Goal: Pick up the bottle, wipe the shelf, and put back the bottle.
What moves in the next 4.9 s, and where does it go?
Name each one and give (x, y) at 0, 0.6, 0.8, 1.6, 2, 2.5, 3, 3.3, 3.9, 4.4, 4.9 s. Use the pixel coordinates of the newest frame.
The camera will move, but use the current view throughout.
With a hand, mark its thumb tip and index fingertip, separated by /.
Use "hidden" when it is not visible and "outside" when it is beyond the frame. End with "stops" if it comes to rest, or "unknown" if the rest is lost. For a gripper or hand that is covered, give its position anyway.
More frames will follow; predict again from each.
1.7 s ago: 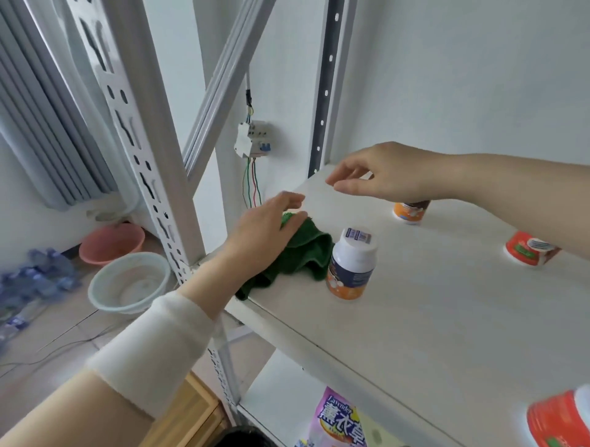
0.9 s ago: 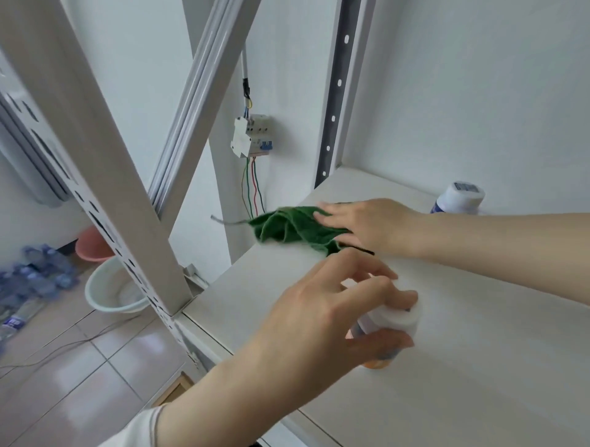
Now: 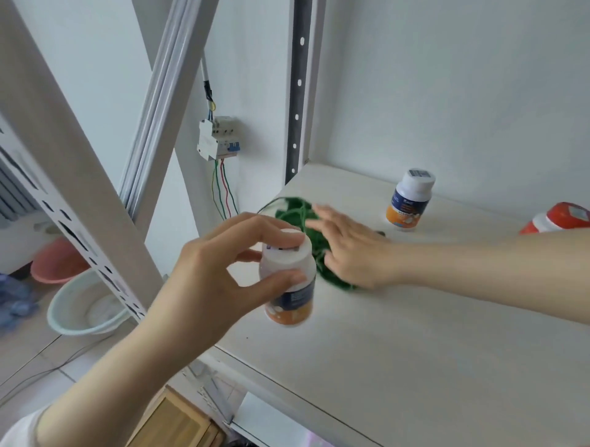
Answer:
green cleaning cloth: (315, 238) (265, 315) (275, 372) (438, 335) (461, 289) (407, 231) (429, 306) (427, 253) (423, 264) (423, 325) (430, 329)
white bottle with navy and orange label: (288, 279) (234, 226) (263, 226) (352, 292) stops
white bottle with navy and orange label: (409, 199) (409, 199) (409, 199) (409, 199) (409, 199) (383, 150) (385, 168) (386, 192) (386, 198) (391, 204) (391, 204)
left hand: (301, 277)/(306, 250) (242, 202)/(229, 177) (277, 206)/(266, 184) (396, 296)/(388, 264) (428, 181)/(437, 141) (396, 137)/(401, 115) (399, 152)/(401, 131) (404, 180)/(407, 158) (403, 188)/(403, 167) (404, 194)/(411, 171) (392, 242)/(413, 226)
right hand: (322, 247)/(309, 213) (260, 321)/(230, 292) (301, 389)/(252, 391) (442, 334)/(395, 311) (457, 281)/(447, 234) (399, 214)/(393, 187) (424, 294)/(389, 267) (418, 237)/(407, 208) (415, 252)/(410, 220) (408, 308)/(397, 267) (420, 306)/(419, 264)

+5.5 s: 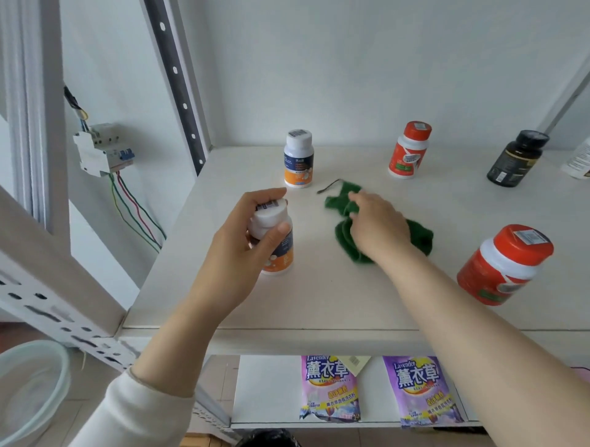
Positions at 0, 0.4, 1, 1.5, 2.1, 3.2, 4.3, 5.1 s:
green cleaning cloth: (360, 229) (349, 181) (363, 302) (357, 352) outside outside outside outside
left hand: (287, 222)/(289, 192) (288, 221)/(292, 192) (294, 225)/(297, 196) (296, 221)/(297, 197) outside outside outside outside
right hand: (357, 210)/(351, 188) (348, 175)/(333, 157) (356, 285)/(318, 271) (371, 360)/(321, 343) outside outside outside outside

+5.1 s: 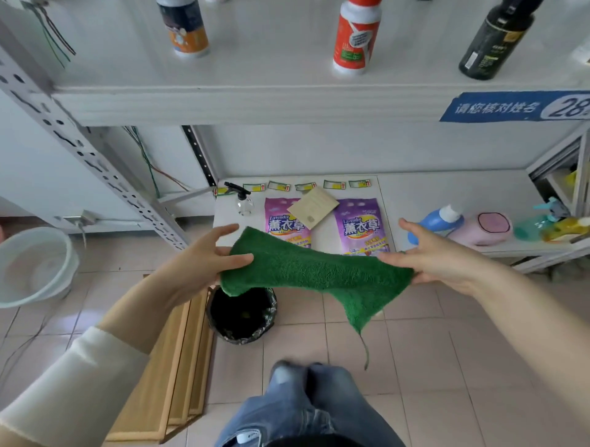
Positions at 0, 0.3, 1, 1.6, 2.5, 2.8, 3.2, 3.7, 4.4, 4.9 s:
green cleaning cloth: (318, 272) (308, 275) (297, 231) (330, 225) (356, 151) (413, 83) outside (420, 7) (364, 14) (366, 25)
left hand: (251, 259)/(244, 228) (248, 266)/(259, 236) (237, 193)/(219, 205) (304, 194)/(314, 188) (354, 94)/(367, 96) (387, 31)/outside outside outside outside outside
right hand: (374, 256)/(390, 219) (388, 271)/(391, 246) (392, 204)/(383, 200) (338, 209)/(333, 184) (396, 147)/(354, 148) (469, 43)/outside outside (410, 1)/outside outside (356, 26)/(328, 24)

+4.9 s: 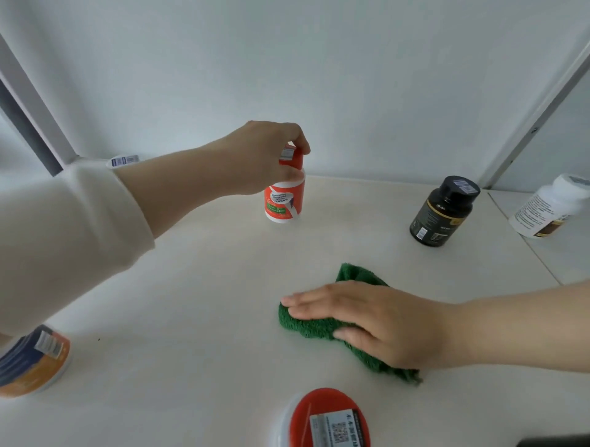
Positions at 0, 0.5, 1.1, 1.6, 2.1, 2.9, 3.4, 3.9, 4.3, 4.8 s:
green cleaning cloth: (346, 323) (362, 247) (416, 320) (453, 342) (488, 362) outside (578, 353) (487, 237) (471, 237) (558, 307)
red bottle with red cap: (284, 187) (286, 198) (314, 216) (363, 216) stops
black bottle with gold label: (553, 441) (553, 441) (553, 441) (553, 441) outside (492, 347) (517, 384) (535, 393) stops
black bottle with gold label: (443, 211) (443, 211) (443, 211) (443, 211) (443, 211) (443, 211) (443, 211) (443, 211) (422, 169) (453, 210)
left hand: (301, 167)/(308, 149) (302, 179)/(311, 161) (335, 198)/(334, 170) unknown
right hand: (330, 323)/(289, 304) (329, 211)/(318, 184) (405, 332)/(361, 304) unknown

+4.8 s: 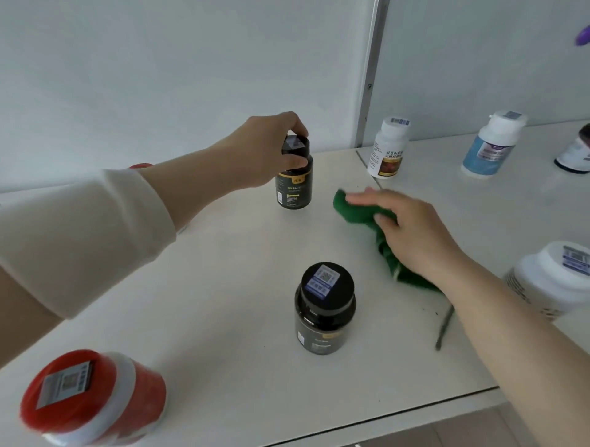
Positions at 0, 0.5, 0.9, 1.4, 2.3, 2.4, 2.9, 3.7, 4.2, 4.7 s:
green cleaning cloth: (383, 235) (385, 276) (380, 206) (406, 271) (422, 305) (392, 278) (355, 341) outside outside (571, 254)
black bottle with gold label: (324, 308) (324, 308) (324, 308) (324, 308) (269, 290) (268, 290) (199, 267) (295, 317) (378, 320) (378, 319)
left hand: (303, 152)/(306, 132) (299, 150)/(302, 130) (304, 157)/(305, 137) (309, 162)/(306, 133) (312, 269)/(316, 223) (306, 270)/(311, 221) (225, 238)/(191, 193) (331, 298)/(297, 250) (423, 316)/(394, 260) outside/(547, 219)
right hand: (379, 213)/(346, 190) (367, 244)/(334, 225) (370, 191)/(348, 168) (395, 235)/(361, 217) (406, 263)/(368, 237) (371, 242)/(348, 217) (314, 305)/(271, 287) outside outside (577, 199)/(556, 168)

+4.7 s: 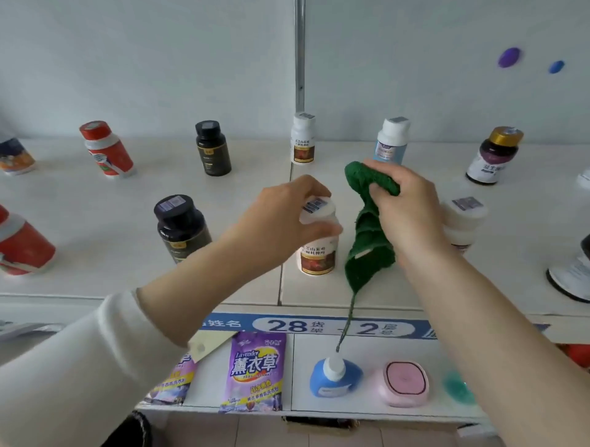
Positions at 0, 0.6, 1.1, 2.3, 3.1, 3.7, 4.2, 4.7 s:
green cleaning cloth: (371, 226) (313, 278) (294, 267) (577, 348) (460, 223) (441, 219) (437, 229) (560, 357)
white bottle with brown label: (318, 237) (244, 156) (240, 143) (373, 238) (381, 234) stops
white bottle with light blue label: (461, 223) (461, 223) (461, 223) (461, 223) (422, 155) (415, 144) (436, 163) (457, 183)
left hand: (344, 222)/(334, 187) (259, 131)/(255, 107) (258, 113)/(252, 89) (388, 229)/(387, 199) (460, 140)/(456, 105) (447, 123)/(441, 92) unknown
right hand: (374, 179)/(362, 153) (291, 270)/(258, 250) (273, 255)/(243, 236) (522, 308)/(519, 279) (459, 190)/(447, 170) (424, 187)/(411, 169) (421, 201)/(397, 186) (533, 315)/(503, 293)

